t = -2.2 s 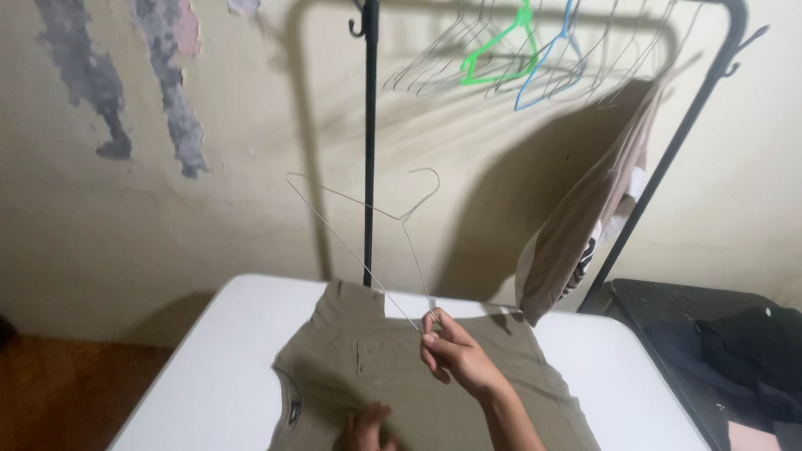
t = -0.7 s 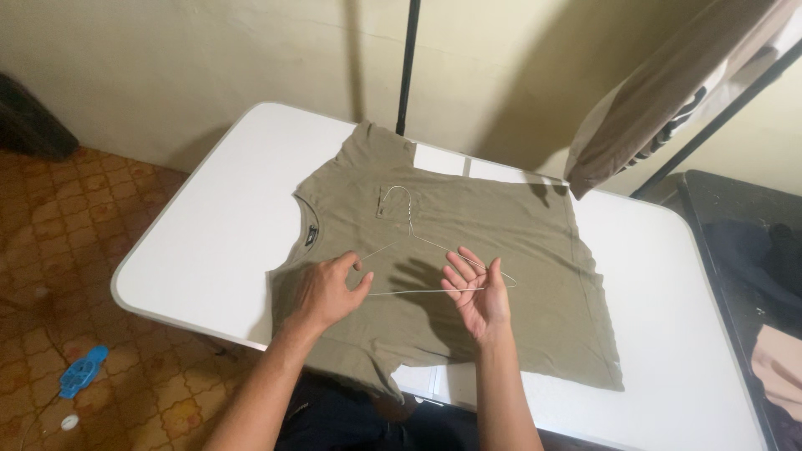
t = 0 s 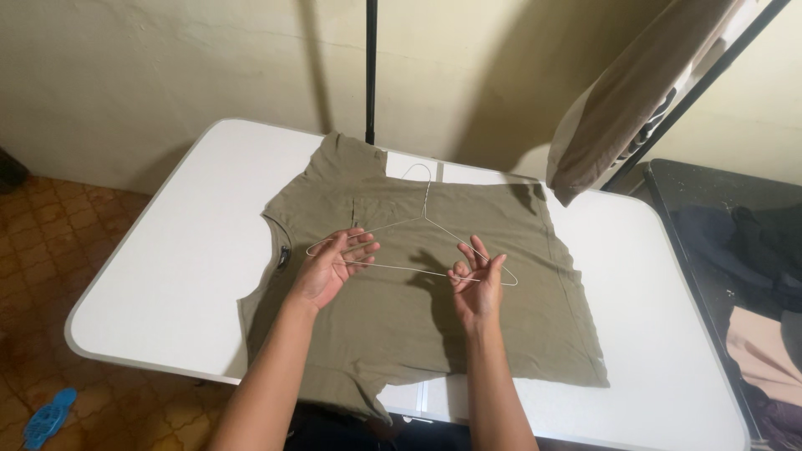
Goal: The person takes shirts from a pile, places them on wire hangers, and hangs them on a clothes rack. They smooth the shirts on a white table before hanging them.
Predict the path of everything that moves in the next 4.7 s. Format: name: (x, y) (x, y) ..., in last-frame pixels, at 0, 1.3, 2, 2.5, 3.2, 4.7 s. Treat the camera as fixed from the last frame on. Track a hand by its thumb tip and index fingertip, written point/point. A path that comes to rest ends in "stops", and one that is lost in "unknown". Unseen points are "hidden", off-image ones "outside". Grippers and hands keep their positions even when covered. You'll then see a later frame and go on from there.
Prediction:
thin wire hanger: (420, 244) (408, 243) (414, 243) (417, 246) (330, 263) (208, 292)
left hand: (340, 234)/(359, 233) (301, 226)/(355, 228) (311, 229)/(350, 227) (328, 232)/(352, 233) (306, 282)/(324, 274) (197, 314)/(212, 311)
right hand: (506, 256)/(472, 238) (470, 256)/(458, 245) (490, 254)/(461, 244) (474, 255)/(465, 245) (387, 224)/(375, 220) (301, 299)/(283, 291)

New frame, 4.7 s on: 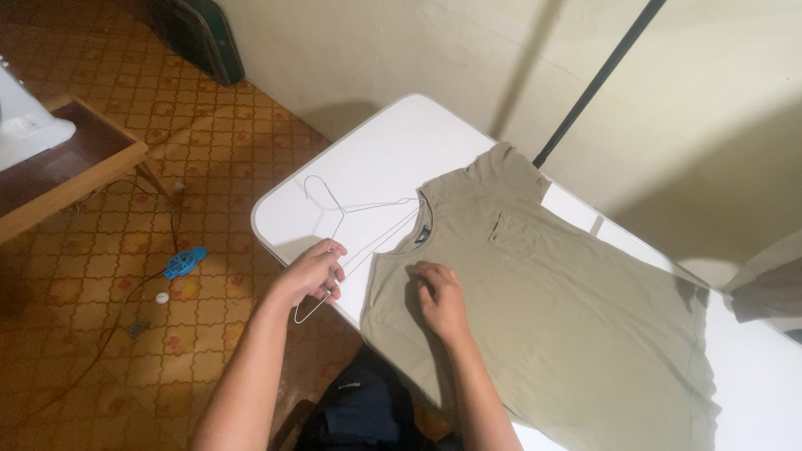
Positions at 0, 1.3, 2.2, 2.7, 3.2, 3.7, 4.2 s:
thin wire hanger: (351, 238) (397, 224) (397, 226) (397, 221) (412, 209) (413, 214) (423, 208)
left hand: (336, 252)/(344, 256) (405, 209)/(399, 214) (394, 223)/(401, 231) (378, 228)/(377, 231) (386, 272)/(383, 267) (384, 263)/(384, 254) (412, 223)/(419, 205)
right hand: (422, 285)/(411, 270) (421, 295)/(414, 272) (374, 320)/(375, 286) (381, 305)/(383, 288) (398, 265)/(397, 257) (404, 259)/(402, 254) (430, 266)/(427, 247)

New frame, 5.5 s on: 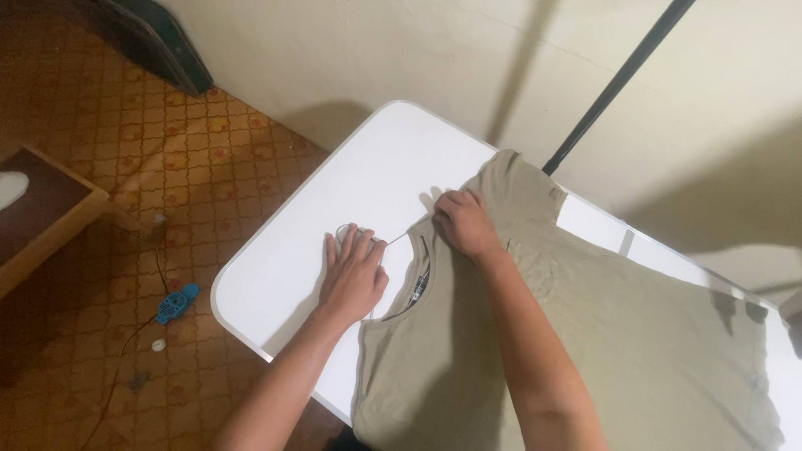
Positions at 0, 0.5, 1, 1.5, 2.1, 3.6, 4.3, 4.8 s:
thin wire hanger: (391, 248) (384, 246) (403, 261) (666, 196) hidden hidden hidden hidden
olive green pocket T-shirt: (551, 338) (553, 339) (557, 364) (579, 409) outside outside outside hidden
left hand: (380, 270)/(381, 245) (377, 263)/(375, 238) (394, 274)/(387, 236) (554, 209)/(518, 208) unknown
right hand: (438, 216)/(437, 209) (452, 212)/(449, 196) (452, 246)/(447, 239) (793, 255)/(801, 231) unknown

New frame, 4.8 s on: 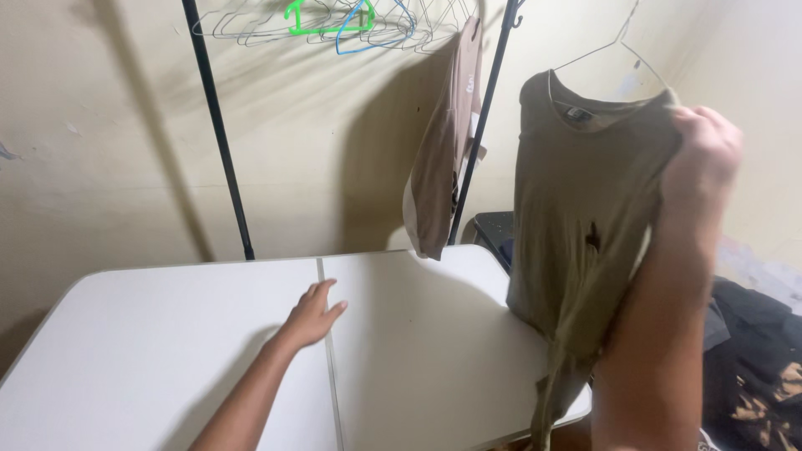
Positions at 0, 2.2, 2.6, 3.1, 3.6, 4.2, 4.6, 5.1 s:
thin wire hanger: (614, 65) (491, 28) hidden hidden hidden hidden hidden hidden
olive green pocket T-shirt: (583, 232) (480, 109) (477, 133) stops
dark gray polo shirt with green trim: (714, 326) (714, 326) (714, 326) (714, 326) (714, 326) (677, 299) (687, 293) (598, 198)
left hand: (344, 304)/(332, 280) (350, 338)/(347, 323) (372, 311)/(373, 292) (486, 314)/(493, 293) (602, 342)/(614, 308) (587, 377)/(581, 342) (581, 376)/(569, 346) (531, 276)/(506, 239)
right hand: (684, 115)/(667, 131) (464, 130)/(474, 127) (515, 285)/(520, 277) (613, 360)/(621, 353) (666, 382)/(681, 371) (677, 344)/(690, 330) (663, 311)/(667, 315) (656, 174)/(630, 165)

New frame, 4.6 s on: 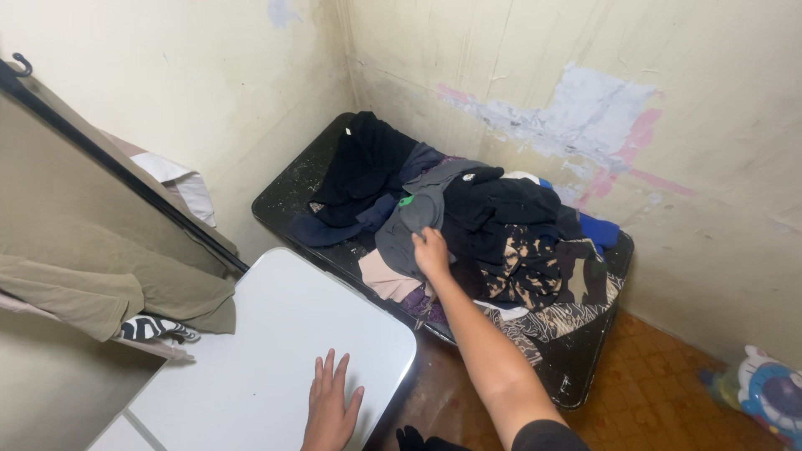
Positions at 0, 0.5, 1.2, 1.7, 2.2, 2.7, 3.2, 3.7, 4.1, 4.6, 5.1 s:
dark gray polo shirt with green trim: (417, 219) (244, 290) outside outside outside outside outside outside outside outside outside
left hand: (359, 388)/(344, 357) (263, 343)/(214, 322) outside outside outside outside outside outside outside outside outside
right hand: (414, 234)/(421, 230) (260, 243)/(231, 241) (89, 362)/(50, 379) outside outside outside outside outside (299, 423)/(309, 410) outside/(309, 440) outside

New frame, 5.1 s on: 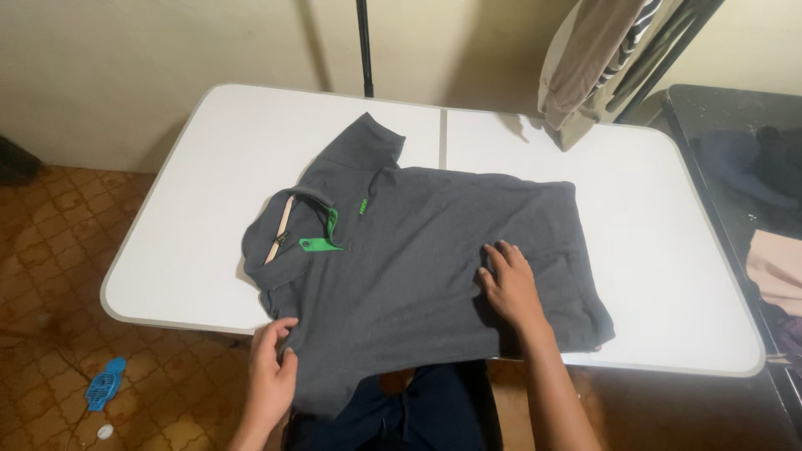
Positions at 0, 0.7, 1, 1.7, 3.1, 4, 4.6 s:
left hand: (290, 350)/(295, 321) (378, 272)/(364, 241) (374, 275)/(359, 240) (373, 274)/(359, 241) (370, 279)/(353, 247) (370, 212)/(347, 182) (364, 206)/(343, 178)
right hand: (482, 268)/(487, 243) (588, 324)/(611, 318) (616, 335)/(622, 337) (621, 370)/(623, 380) (597, 275)/(598, 267) (489, 208)/(503, 189) (531, 201)/(548, 188)

